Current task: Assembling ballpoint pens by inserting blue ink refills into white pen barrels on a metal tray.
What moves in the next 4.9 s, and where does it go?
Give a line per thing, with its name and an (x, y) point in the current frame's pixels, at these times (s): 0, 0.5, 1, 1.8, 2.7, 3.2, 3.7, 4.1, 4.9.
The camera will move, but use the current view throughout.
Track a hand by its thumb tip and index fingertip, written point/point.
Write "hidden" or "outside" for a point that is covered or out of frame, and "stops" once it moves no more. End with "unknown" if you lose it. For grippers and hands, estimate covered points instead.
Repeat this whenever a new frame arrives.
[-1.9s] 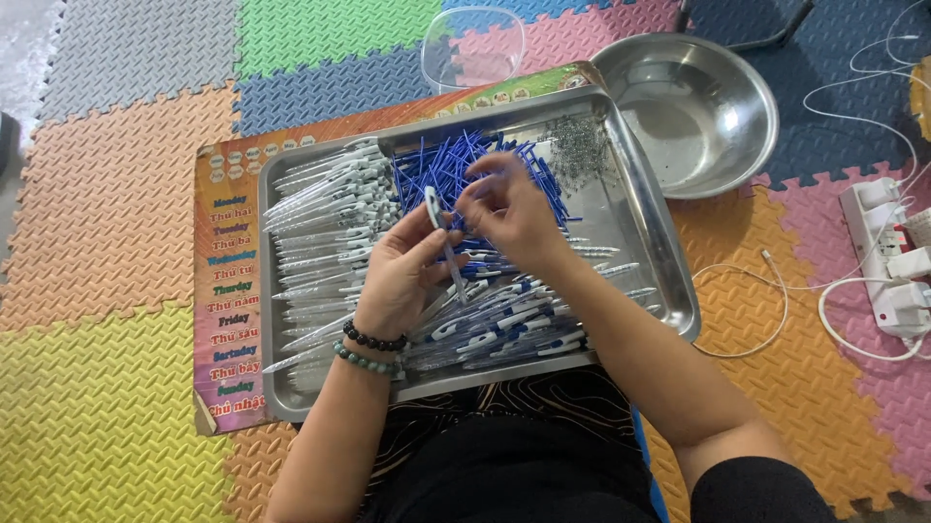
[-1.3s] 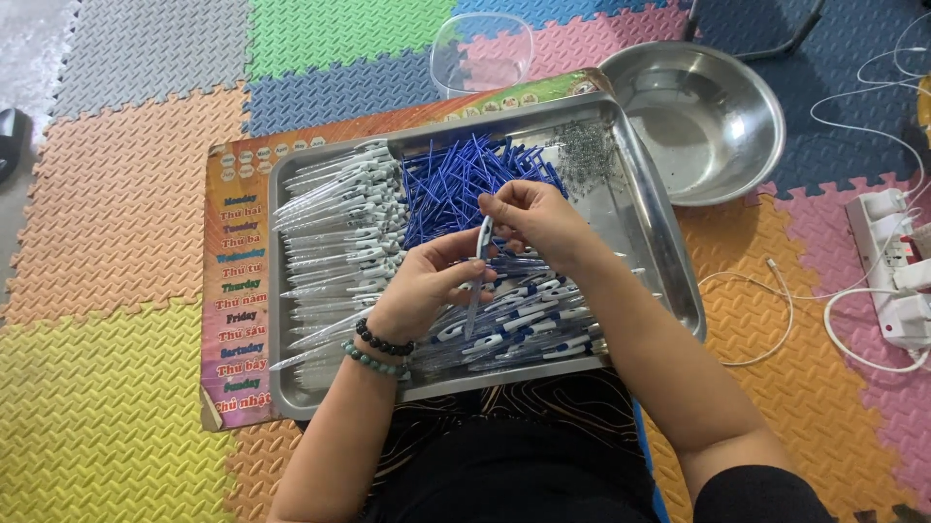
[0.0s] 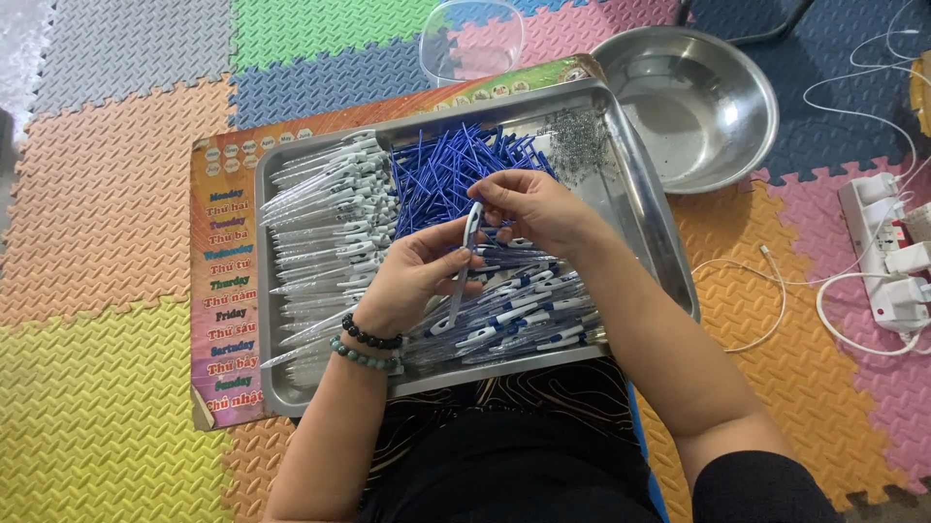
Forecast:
clear pen with white clip: (464, 261) (470, 263) (467, 261) (454, 268) (412, 256) (315, 279) hidden hidden hidden
clear barrel with white clip: hidden hidden hidden hidden hidden hidden hidden (442, 291) (324, 259)
blue ink refill: hidden hidden hidden hidden (481, 189) (617, 105) (609, 82) (521, 131) hidden
left hand: (468, 254)/(470, 218) (474, 257)/(477, 221) (472, 254)/(473, 218) (451, 242)/(455, 206) (423, 225)/(438, 210) (331, 279)/(336, 262) (427, 284)/(427, 277) (444, 296)/(447, 281) (343, 259)/(355, 243)
right hand: (478, 180)/(479, 194) (478, 181)/(503, 196) (477, 176)/(489, 193) (481, 173)/(472, 194) (498, 162)/(489, 165) (602, 104)/(608, 107) (583, 99)/(585, 106) (510, 149)/(524, 156) (498, 254)/(501, 247)

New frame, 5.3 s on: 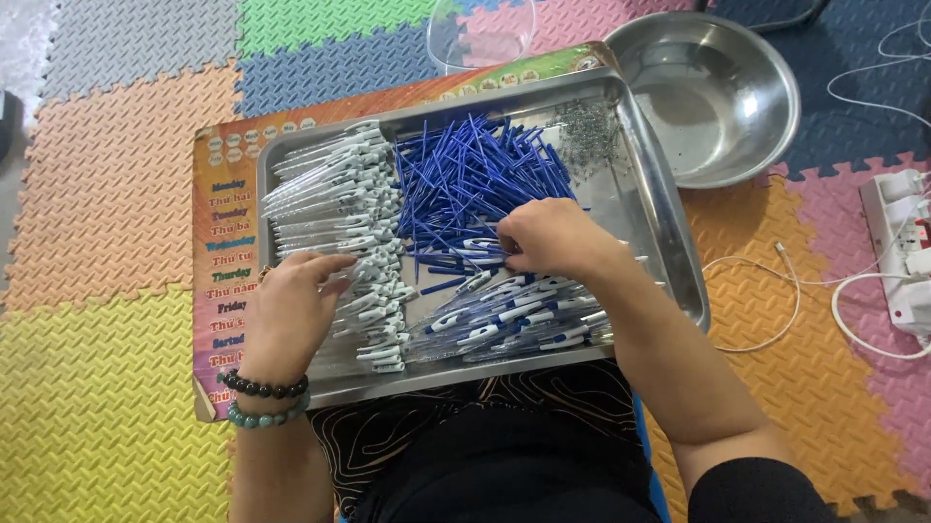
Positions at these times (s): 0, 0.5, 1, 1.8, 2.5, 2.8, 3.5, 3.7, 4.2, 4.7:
clear pen with white clip: (512, 247) (476, 223) (462, 227) (463, 226) (464, 229) (456, 232) (480, 253) stops
blue ink refill: hidden hidden (503, 161) (499, 178) (501, 192) (510, 172) hidden hidden hidden hidden
left hand: (344, 282)/(354, 266) (454, 233)/(428, 192) (458, 223)/(457, 191) (453, 222)/(460, 196) (458, 224)/(459, 194) (452, 223)/(453, 196) (480, 247)/(486, 214) stops
right hand: (516, 262)/(514, 251) (480, 232)/(480, 224) (480, 177)/(487, 163) (466, 201)/(474, 190) (463, 209)/(470, 200) (475, 190)/(483, 168) (483, 176)/(490, 193) (496, 157)/(500, 176) (491, 165)/(497, 181) (495, 162)/(486, 174)

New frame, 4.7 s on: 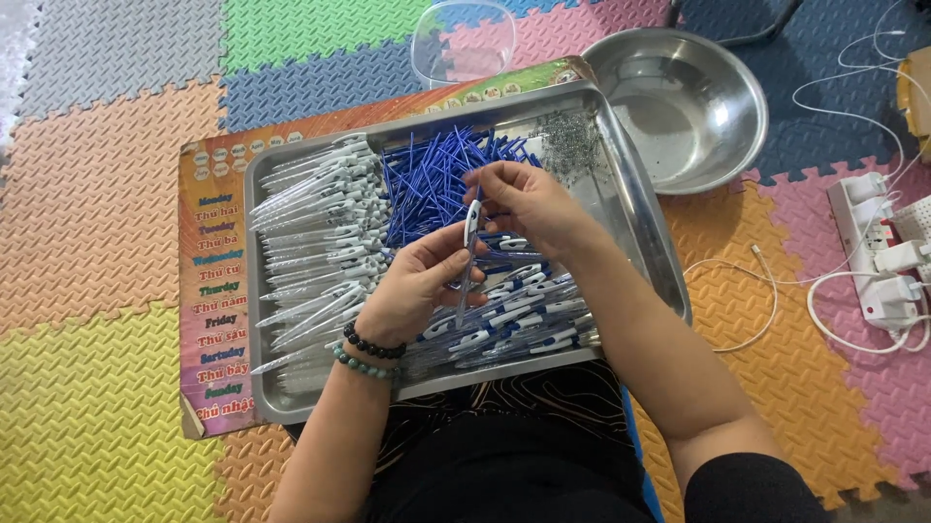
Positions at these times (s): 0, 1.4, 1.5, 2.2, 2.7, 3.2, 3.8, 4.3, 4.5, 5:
clear pen with white clip: (465, 261) (467, 266) (468, 272) (436, 250) (431, 264) (419, 251) (422, 265) (350, 251) (291, 275) hidden
blue ink refill: hidden hidden hidden hidden (472, 195) (472, 216) (575, 115) hidden hidden hidden
blue ink refill: (477, 198) (485, 187) (494, 175) hidden hidden hidden hidden hidden hidden hidden
left hand: (465, 253)/(473, 221) (467, 257)/(477, 225) (470, 263)/(480, 232) (432, 228)/(448, 207) (431, 236)/(447, 212) (422, 227)/(441, 210) (424, 236)/(440, 209) (377, 248)/(371, 219) (308, 273)/(316, 251) (392, 286)/(365, 241)
right hand: (482, 169)/(473, 181) (492, 169)/(475, 155) (503, 154)/(489, 142) (468, 186)/(445, 194) (487, 174)/(497, 140) (474, 193)/(464, 173) (560, 140)/(549, 118) (523, 181)/(540, 97) (516, 212)/(505, 211) (565, 259)/(572, 242)

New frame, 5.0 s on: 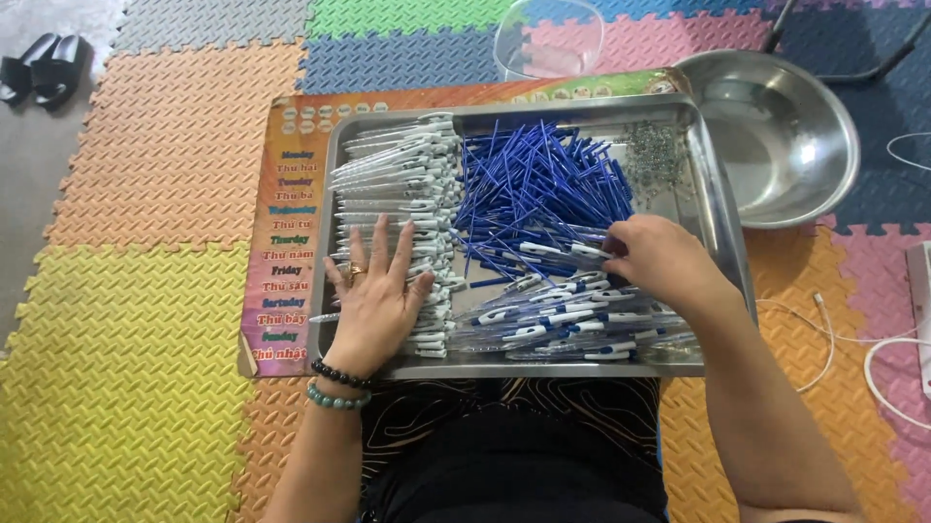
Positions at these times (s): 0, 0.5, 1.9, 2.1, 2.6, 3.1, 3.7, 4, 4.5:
clear pen with white clip: (611, 256) (532, 238) (494, 227) (493, 230) (487, 230) (500, 231) (514, 242) (511, 250) (509, 258)
blue ink refill: hidden hidden (546, 163) (544, 170) (525, 185) (535, 208) (549, 176) (556, 161) (564, 174)
left hand: (433, 273)/(410, 225) (495, 247)/(487, 199) (497, 224)/(493, 186) (494, 227)/(494, 191) (488, 228)/(486, 193) (501, 227)/(496, 192) (516, 242)/(512, 202) (515, 251)/(514, 209) (514, 256)/(518, 215)
right hand: (607, 269)/(616, 252) (523, 253)/(532, 240) (519, 179)/(520, 172) (505, 198)/(519, 179) (488, 211)/(507, 193) (502, 215)/(504, 206) (542, 172)/(535, 174) (521, 172)/(526, 183) (530, 159)/(539, 177)

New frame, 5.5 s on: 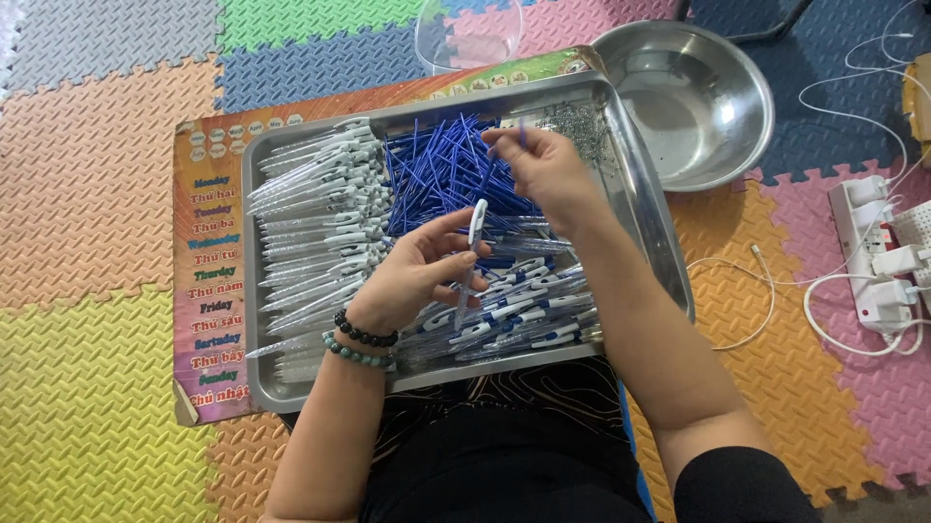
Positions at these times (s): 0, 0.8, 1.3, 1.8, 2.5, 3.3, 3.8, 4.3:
clear pen with white clip: (468, 261) (397, 241) (399, 238) (404, 237) (345, 206) hidden hidden hidden
clear pen with white clip: hidden hidden hidden hidden hidden (495, 238) (430, 217) (447, 242)
blue ink refill: (521, 141) (469, 179) (464, 186) (475, 179) (561, 120) hidden hidden (483, 174)
left hand: (470, 256)/(475, 210) (407, 207)/(421, 197) (406, 207)/(419, 197) (410, 208)/(419, 202) (345, 214)/(346, 194) (313, 248)/(317, 224) (428, 214)/(430, 189) (443, 236)/(438, 198)
right hand: (499, 139)/(487, 137) (473, 160)/(475, 159) (471, 159)/(459, 180) (458, 182)/(459, 189) (540, 133)/(543, 120) (499, 249)/(501, 238) (459, 193)/(449, 211) (459, 187)/(467, 175)

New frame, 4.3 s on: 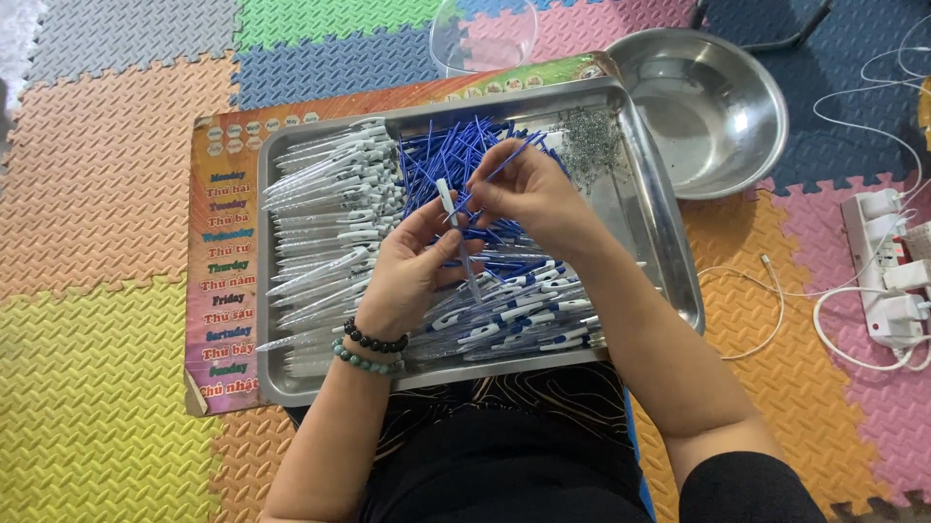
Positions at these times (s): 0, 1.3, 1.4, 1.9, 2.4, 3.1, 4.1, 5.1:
clear pen with white clip: (458, 238) (453, 233) (453, 233) (454, 238) (472, 262) (474, 273) (449, 275) (380, 223)
blue ink refill: (498, 171) (489, 191) (488, 193) (503, 178) hidden hidden (477, 195) (519, 177)
left hand: (455, 232)/(451, 195) (449, 229)/(450, 193) (448, 228)/(449, 192) (447, 230)/(445, 197) (471, 254)/(477, 218) (476, 262)/(485, 227) (447, 243)/(460, 210) (383, 224)/(373, 173)
right hand: (473, 184)/(481, 172) (459, 214)/(466, 198) (458, 214)/(465, 202) (493, 218)/(484, 165) (475, 182)/(489, 198) (520, 139)/(509, 111) (484, 169)/(471, 182) (537, 129)/(521, 149)

